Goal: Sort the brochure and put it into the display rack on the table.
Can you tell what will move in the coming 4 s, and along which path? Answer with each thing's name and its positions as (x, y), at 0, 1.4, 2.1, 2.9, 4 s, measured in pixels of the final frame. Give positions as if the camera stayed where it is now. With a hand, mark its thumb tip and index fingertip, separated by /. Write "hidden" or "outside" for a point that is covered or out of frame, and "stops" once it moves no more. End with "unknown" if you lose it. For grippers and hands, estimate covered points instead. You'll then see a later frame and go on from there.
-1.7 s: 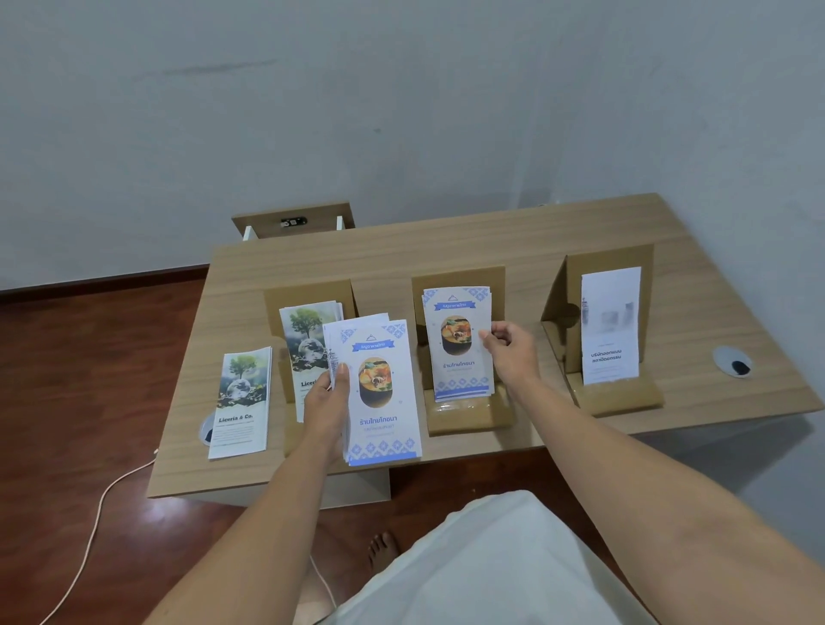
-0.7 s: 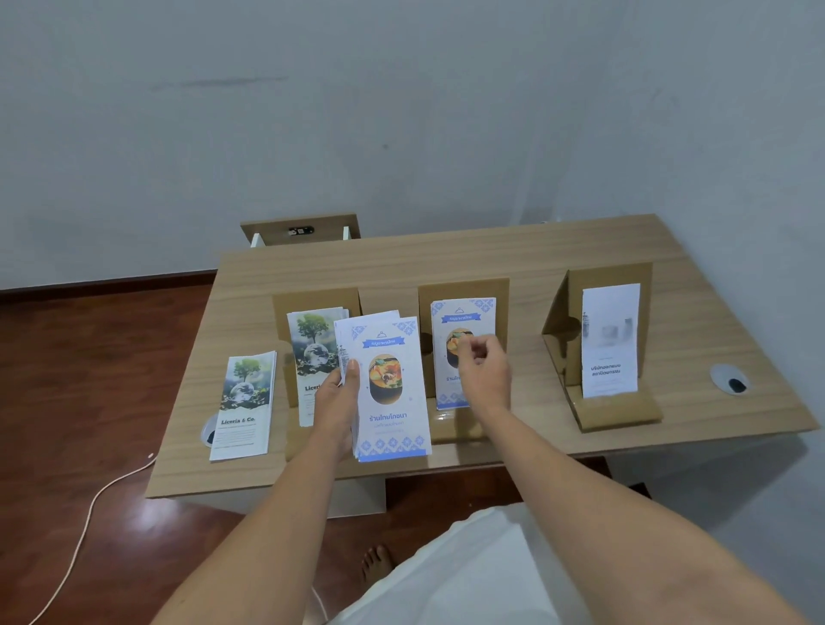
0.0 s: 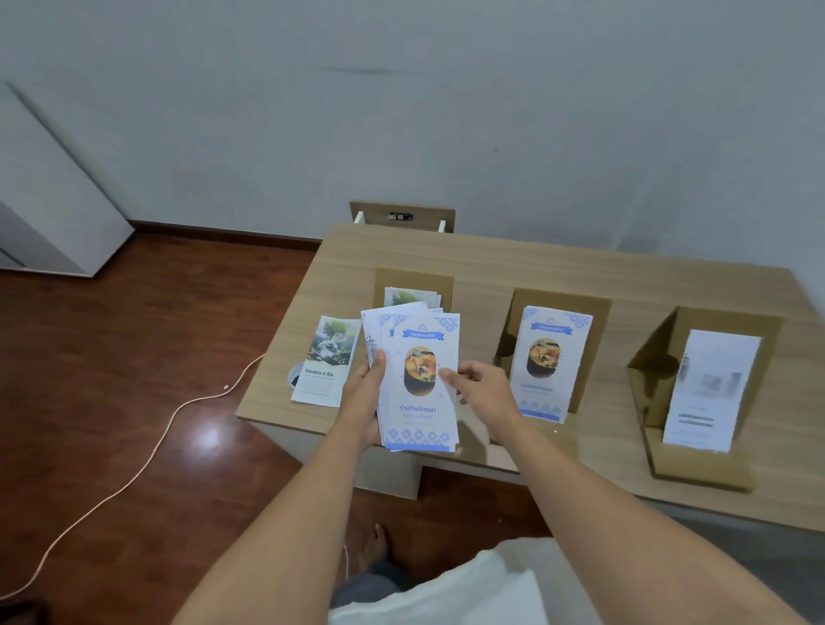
blue food brochure: (421, 380) (338, 340) (334, 361) (313, 352) (313, 352)
white brochure: hidden (248, 344) (253, 348) (329, 355) (608, 436)
stack of brochures: (400, 375) (248, 348) (254, 352) (323, 353) (590, 431)
left hand: (385, 356)/(394, 353) (236, 326)/(245, 332) (241, 331)/(250, 336) (316, 333)/(327, 337) (582, 403)/(587, 407)
right hand: (444, 369)/(446, 376) (343, 322)/(343, 333) (337, 346)/(344, 353) (345, 339)/(353, 347) (649, 421)/(637, 422)

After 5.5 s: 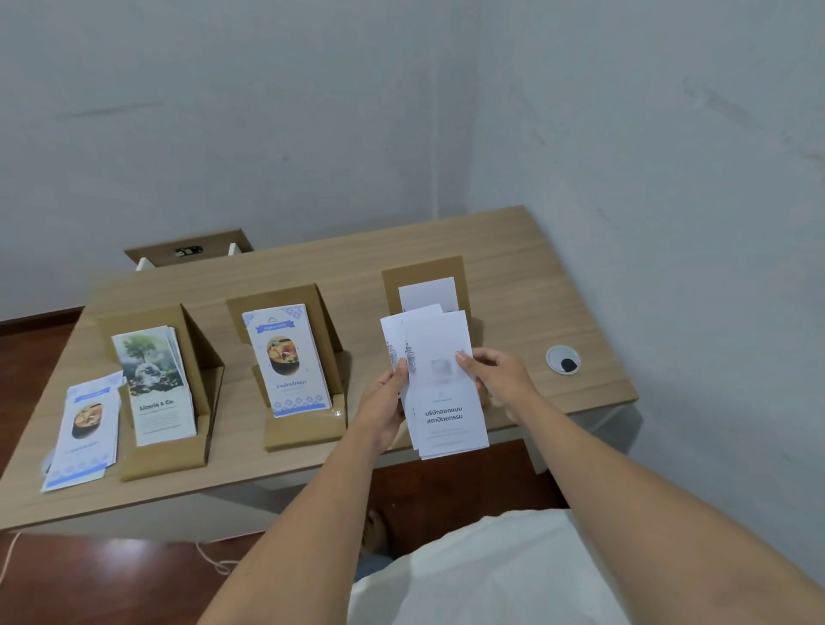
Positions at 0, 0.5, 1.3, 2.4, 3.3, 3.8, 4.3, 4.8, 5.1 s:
white brochure: (443, 383) (437, 355) (435, 325) (437, 341) stops
stack of brochures: (423, 381) (389, 363) (368, 368) (388, 358) (223, 405) (70, 445) (50, 432) (58, 419) (69, 427)
left hand: (409, 363)/(420, 363) (384, 350)/(394, 352) (348, 361)/(358, 359) (370, 350)/(379, 349) (204, 402)/(211, 398) (54, 459)/(56, 448) (29, 443)/(39, 436) (43, 428)/(52, 420) (55, 435)/(60, 429)
right hand: (459, 355)/(458, 362) (451, 330)/(454, 339) (451, 309)/(452, 312) (422, 334)/(425, 351) (244, 396)/(237, 403) (88, 433)/(78, 441) (65, 419)/(68, 422) (65, 413)/(65, 410) (80, 428)/(99, 420)

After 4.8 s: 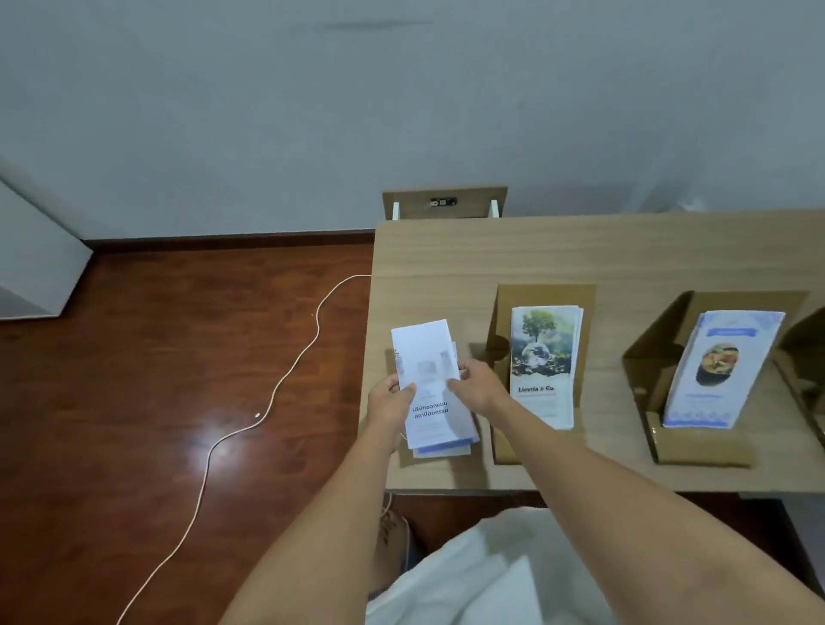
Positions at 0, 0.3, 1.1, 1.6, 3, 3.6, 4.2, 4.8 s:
stack of brochures: (433, 384) (435, 393) (432, 408) (423, 393) (430, 324) (432, 336) stops
left hand: (413, 390)/(415, 382) (424, 400)/(426, 394) (413, 405)/(411, 399) (408, 389)/(411, 385) (416, 316)/(411, 306) (414, 331)/(412, 322) (413, 335)/(412, 327) (413, 341)/(414, 333)
right hand: (451, 382)/(446, 377) (456, 399)/(459, 390) (443, 404)/(473, 393) (431, 396)/(452, 388) (452, 321)/(445, 309) (453, 337)/(450, 328) (453, 340)/(447, 327) (457, 345)/(454, 335)

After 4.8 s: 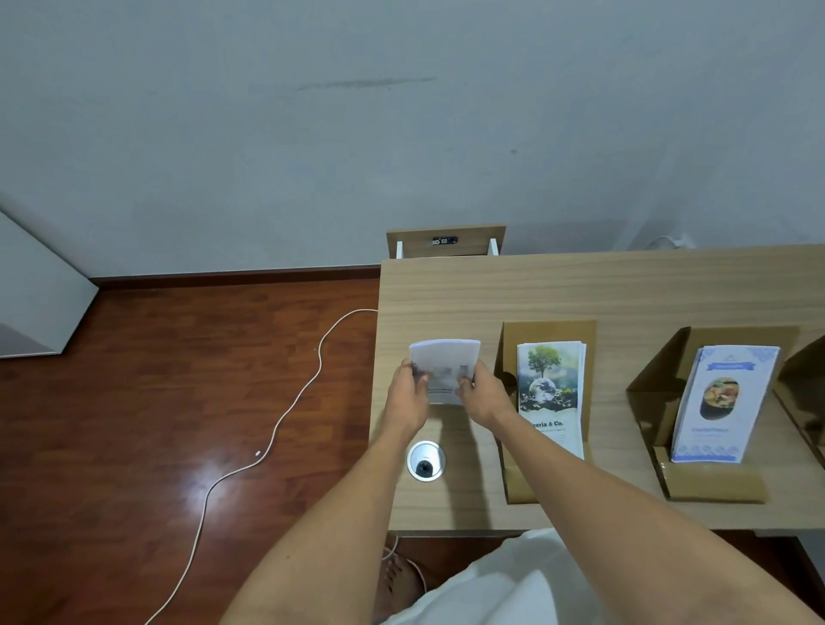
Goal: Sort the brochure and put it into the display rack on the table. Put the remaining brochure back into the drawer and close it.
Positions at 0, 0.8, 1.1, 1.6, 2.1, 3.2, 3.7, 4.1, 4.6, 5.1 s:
stack of brochures: (445, 371) (343, 385) (243, 382) (217, 342) (261, 264) (345, 165) (400, 158) (435, 157) (452, 169) (456, 197)
left hand: (423, 377)/(423, 369) (319, 374)/(322, 375) (219, 366)/(226, 364) (192, 328)/(202, 323) (240, 249)/(247, 247) (343, 149)/(349, 154) (401, 144)/(407, 148) (440, 144)/(448, 149) (463, 159)/(470, 167) (471, 194)/(475, 202)
right hand: (465, 381)/(461, 371) (361, 374)/(356, 378) (262, 369)/(262, 381) (233, 330)/(235, 339) (277, 255)/(275, 263) (357, 162)/(353, 168) (411, 157)/(406, 161) (442, 156)/(439, 163) (451, 175)/(446, 172) (447, 205)/(441, 194)

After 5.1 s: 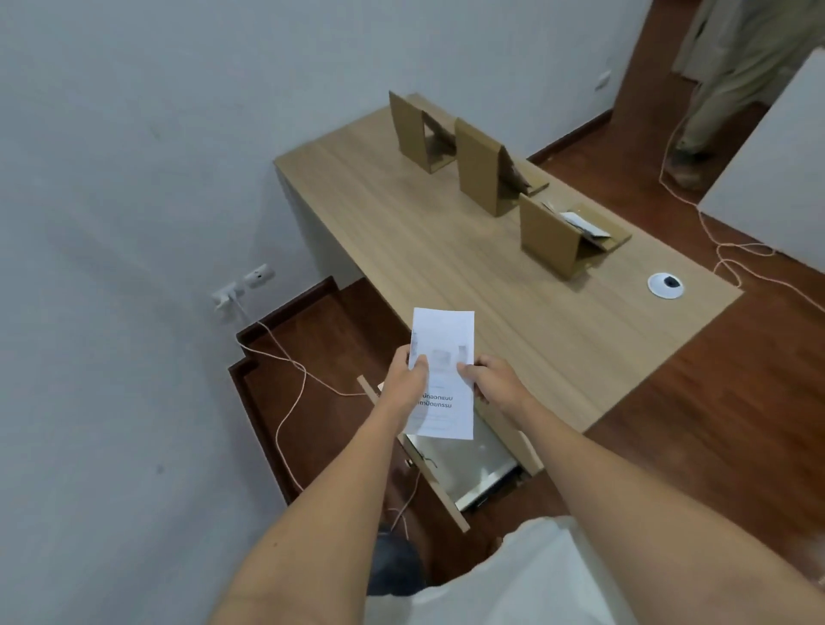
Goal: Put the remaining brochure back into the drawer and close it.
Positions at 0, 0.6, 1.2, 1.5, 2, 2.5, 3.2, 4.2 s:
stack of brochures: (441, 372) (428, 342) (418, 357) (410, 344) (381, 384) (396, 395) (422, 391) (415, 353)
white drawer with wooden front: (458, 451) (458, 451) (458, 451) (458, 451) (458, 451) (458, 451) (458, 451) (432, 406)
left hand: (423, 360)/(427, 353) (430, 332)/(437, 328) (435, 334)/(438, 336) (444, 316)/(449, 320) (451, 330)/(466, 301) (457, 328)/(469, 300) stops
right hand: (466, 371)/(467, 377) (457, 358)/(451, 361) (446, 374)/(440, 378) (440, 373)/(431, 368) (405, 414)/(402, 415) (420, 421)/(418, 428) (453, 406)/(460, 413) (367, 407)/(413, 387)

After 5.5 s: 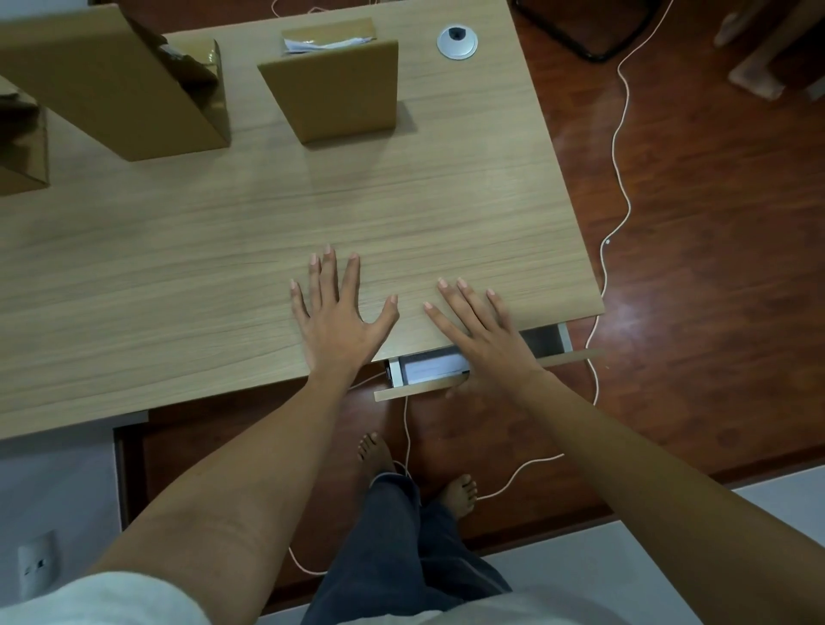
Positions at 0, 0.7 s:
right hand: (450, 387)/(437, 303) (454, 356)/(422, 287)

